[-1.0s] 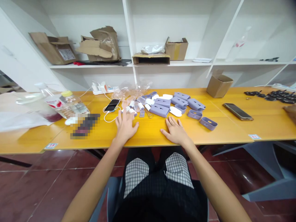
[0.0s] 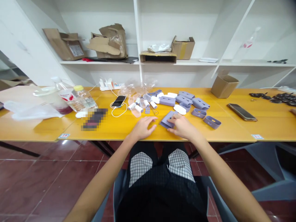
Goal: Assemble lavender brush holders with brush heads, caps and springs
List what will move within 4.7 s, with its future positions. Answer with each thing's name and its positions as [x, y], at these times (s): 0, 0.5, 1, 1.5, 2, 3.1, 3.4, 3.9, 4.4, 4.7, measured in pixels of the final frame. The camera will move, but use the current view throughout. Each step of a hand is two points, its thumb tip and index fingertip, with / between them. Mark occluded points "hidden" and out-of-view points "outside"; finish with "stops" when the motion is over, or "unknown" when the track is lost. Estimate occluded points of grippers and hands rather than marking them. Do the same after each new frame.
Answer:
lavender brush holder body: [169, 120] [166, 126] [168, 122] [169, 121] [167, 123] stops
white brush head: [139, 109] [139, 109] [140, 109] [140, 109] [153, 122] [154, 122] stops
left hand: [155, 125]/[158, 120] [162, 132]/[163, 122] [146, 112]/[145, 105] [142, 112]/[141, 105] [155, 130]/[155, 119] [154, 130]/[155, 116] [153, 130]/[155, 116] [156, 131]/[156, 117] [155, 130]/[157, 121] [155, 130]/[157, 122]
right hand: [168, 129]/[167, 124] [166, 135]/[162, 125] [166, 128]/[166, 118] [167, 128]/[166, 118] [167, 130]/[167, 118] [166, 130]/[168, 116] [167, 130]/[168, 116] [166, 131]/[167, 117] stops

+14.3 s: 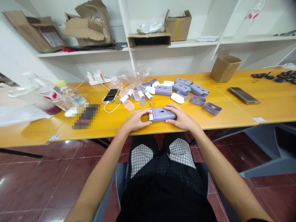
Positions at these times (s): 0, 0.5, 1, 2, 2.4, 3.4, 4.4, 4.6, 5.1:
left hand: [151, 122]/[153, 115] [152, 122]/[153, 115] [152, 121]/[153, 114] [151, 121]/[153, 114] [151, 122]/[153, 114] [152, 122]/[152, 114] [152, 122]/[155, 113] [152, 121]/[154, 109] [150, 114]/[149, 116]

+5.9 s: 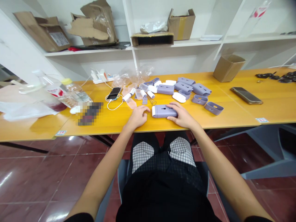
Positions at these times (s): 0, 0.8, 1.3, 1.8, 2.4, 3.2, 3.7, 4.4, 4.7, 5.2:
translucent pinkish cap: [131, 104] [131, 104] [131, 105] [143, 109] [151, 112] [152, 112] [151, 112] [151, 110] stops
left hand: [144, 114]/[151, 112] [151, 116]/[153, 107] [135, 108]/[133, 104] [143, 116]/[142, 104] [154, 120]/[151, 107] [154, 119]/[151, 107] [153, 119]/[152, 106] [151, 116]/[151, 105] stops

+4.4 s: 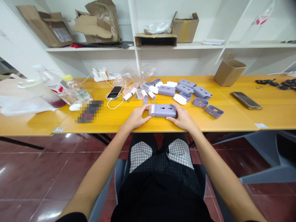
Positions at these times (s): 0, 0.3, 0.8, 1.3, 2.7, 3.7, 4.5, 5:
left hand: [151, 117]/[152, 106] [151, 117]/[152, 105] [150, 115]/[152, 107] [150, 116]/[150, 111] [143, 112]/[148, 109] [144, 113]/[144, 107] stops

